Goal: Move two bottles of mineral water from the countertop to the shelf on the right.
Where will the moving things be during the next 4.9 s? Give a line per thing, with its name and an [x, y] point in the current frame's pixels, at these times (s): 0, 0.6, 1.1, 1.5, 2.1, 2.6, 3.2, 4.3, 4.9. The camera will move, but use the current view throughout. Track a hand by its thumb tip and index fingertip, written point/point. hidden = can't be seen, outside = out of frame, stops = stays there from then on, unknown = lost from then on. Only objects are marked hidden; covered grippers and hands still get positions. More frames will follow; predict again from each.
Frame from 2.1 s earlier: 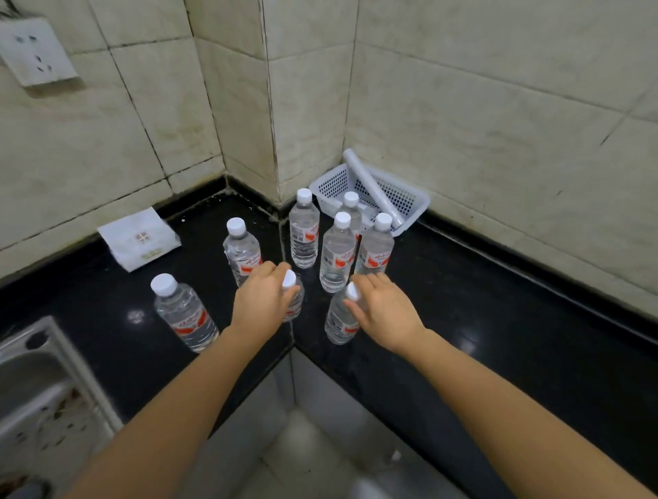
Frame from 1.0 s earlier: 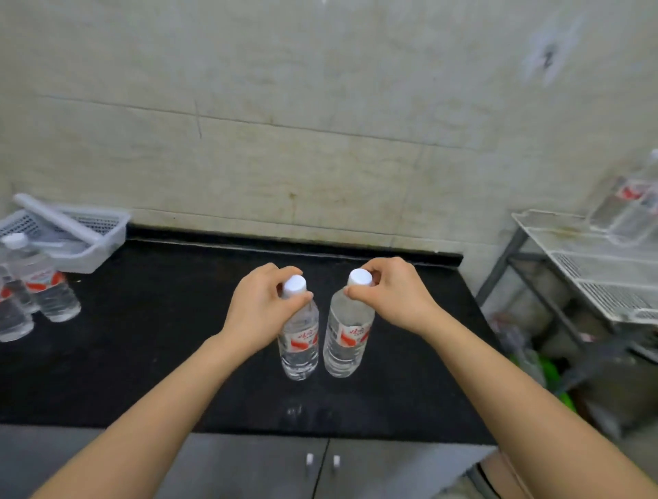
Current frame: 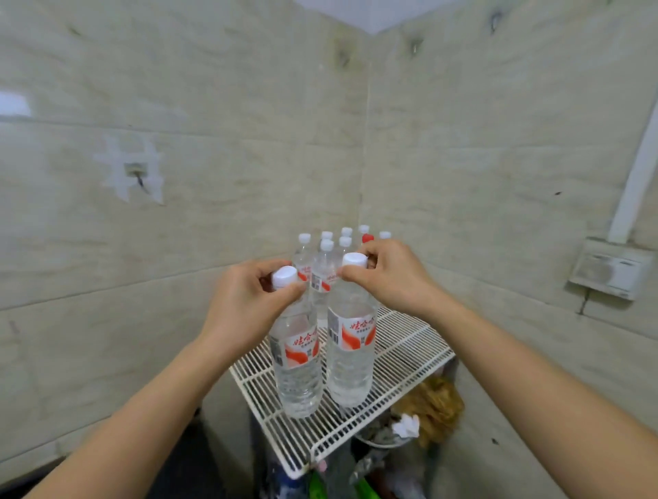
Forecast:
clear water bottle with white cap: [295, 347] [379, 302] [387, 285] stops
clear water bottle with white cap: [352, 333] [417, 287] [411, 273] [408, 272] stops
left hand: [304, 284]/[306, 285] [390, 257]/[388, 258] [397, 246]/[388, 245] [395, 244]/[388, 237] [396, 247]/[384, 235] [390, 252]/[376, 235] [201, 364]/[179, 346] unknown
right hand: [339, 270]/[366, 279] [406, 252]/[420, 257] [401, 245]/[408, 248] [397, 246]/[407, 249] [400, 247]/[408, 251] [395, 237]/[394, 231] [238, 336]/[234, 322] unknown

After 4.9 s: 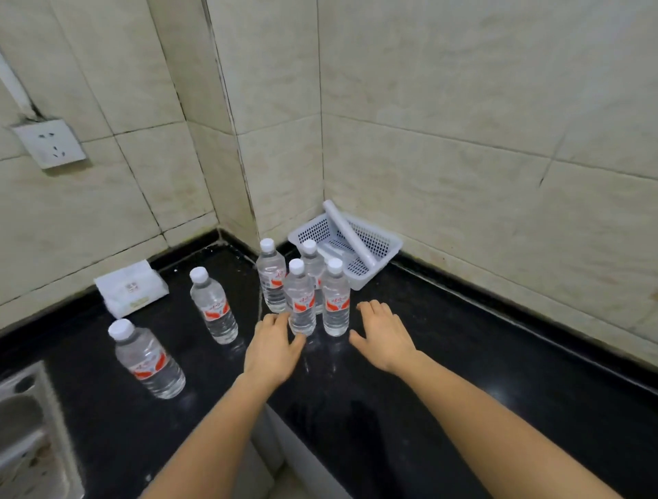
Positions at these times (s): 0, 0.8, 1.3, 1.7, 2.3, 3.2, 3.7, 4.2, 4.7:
clear water bottle with white cap: [300, 299] [302, 303] [310, 324] [428, 428] outside hidden hidden hidden hidden
clear water bottle with white cap: [335, 298] [331, 304] [357, 331] [496, 454] hidden hidden hidden hidden hidden
left hand: [301, 328]/[288, 308] [301, 279]/[296, 257] [313, 305]/[310, 294] [454, 407]/[445, 400] unknown
right hand: [350, 329]/[357, 306] [327, 279]/[333, 267] [359, 311]/[366, 308] [511, 428]/[517, 420] unknown

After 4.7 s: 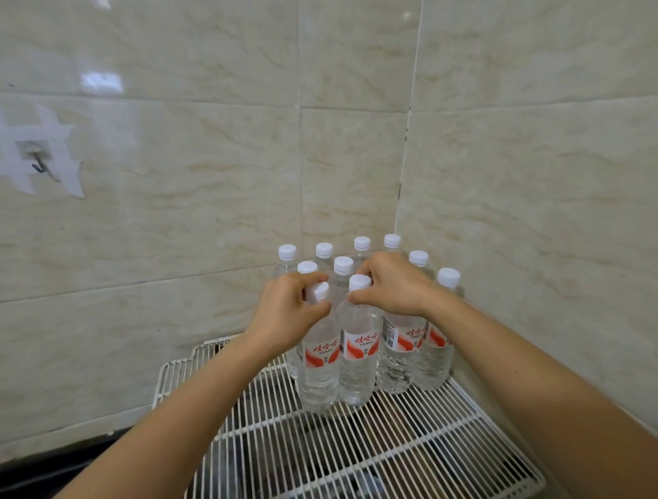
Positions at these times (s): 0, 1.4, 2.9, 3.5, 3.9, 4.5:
clear water bottle with white cap: [320, 350] [281, 375] hidden hidden hidden hidden
clear water bottle with white cap: [358, 343] [323, 372] hidden hidden hidden hidden
left hand: [328, 299]/[330, 272] outside/[1, 432] unknown
right hand: [351, 296]/[377, 289] [57, 432]/[87, 393] unknown

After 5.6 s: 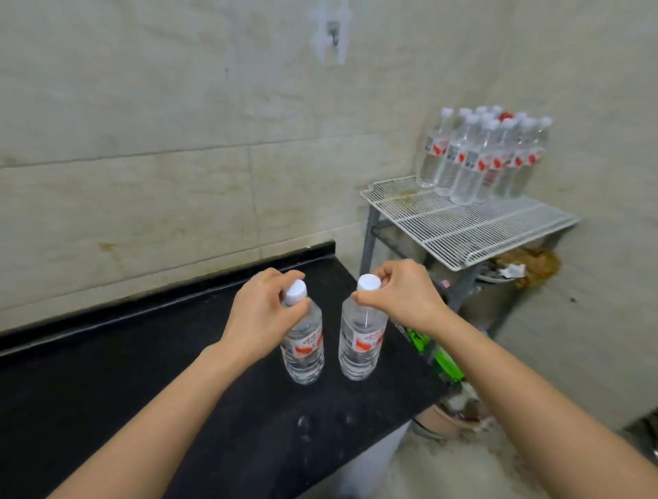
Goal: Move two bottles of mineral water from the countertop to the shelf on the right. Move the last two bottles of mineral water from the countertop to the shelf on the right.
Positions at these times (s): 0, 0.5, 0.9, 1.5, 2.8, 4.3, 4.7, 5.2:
clear water bottle with white cap: [301, 335] [443, 201] [509, 171] [540, 166] [541, 163] hidden hidden hidden
clear water bottle with white cap: [362, 330] [501, 201] [549, 170] [569, 160] [563, 157] hidden hidden hidden
left hand: [306, 298]/[305, 272] [469, 153]/[468, 128] [539, 126]/[536, 108] [560, 134]/[553, 118] [555, 134]/[549, 116] [158, 480]/[134, 480] outside unknown
right hand: [352, 295]/[374, 295] [503, 152]/[521, 161] [552, 129]/[571, 135] [565, 132]/[575, 139] [553, 133]/[559, 137] [222, 410]/[202, 381] outside outside

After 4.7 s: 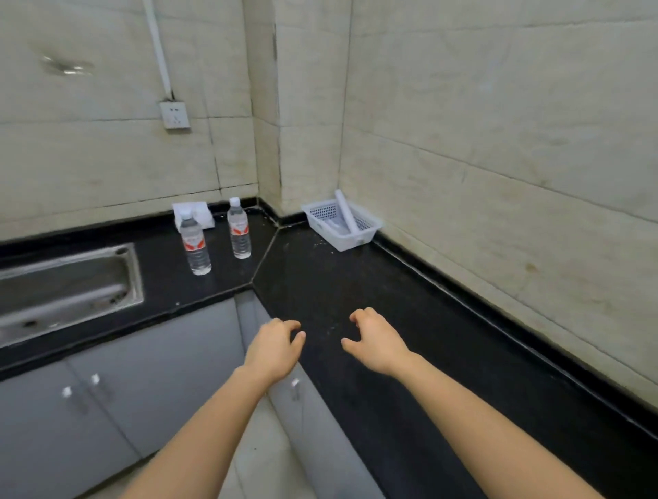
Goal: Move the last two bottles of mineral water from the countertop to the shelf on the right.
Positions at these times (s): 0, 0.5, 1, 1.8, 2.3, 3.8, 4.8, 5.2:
clear water bottle with white cap: [194, 244] [194, 244] [194, 244] [197, 243] [218, 247] hidden hidden hidden
clear water bottle with white cap: [239, 229] [239, 229] [239, 229] [232, 232] [261, 260] hidden hidden hidden
left hand: [303, 330]/[298, 322] [222, 266]/[220, 260] [191, 219]/[185, 202] [192, 218]/[195, 208] [219, 221]/[218, 219] unknown
right hand: [343, 336]/[352, 314] [268, 275]/[276, 264] [231, 231]/[242, 215] [220, 217]/[229, 215] [249, 231]/[260, 233] unknown

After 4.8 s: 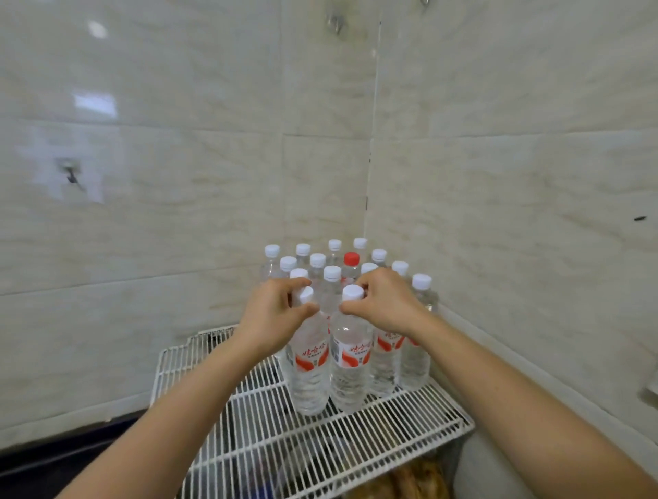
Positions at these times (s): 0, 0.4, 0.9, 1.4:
left hand: [321, 303]/[311, 276] [328, 301]/[323, 276] stops

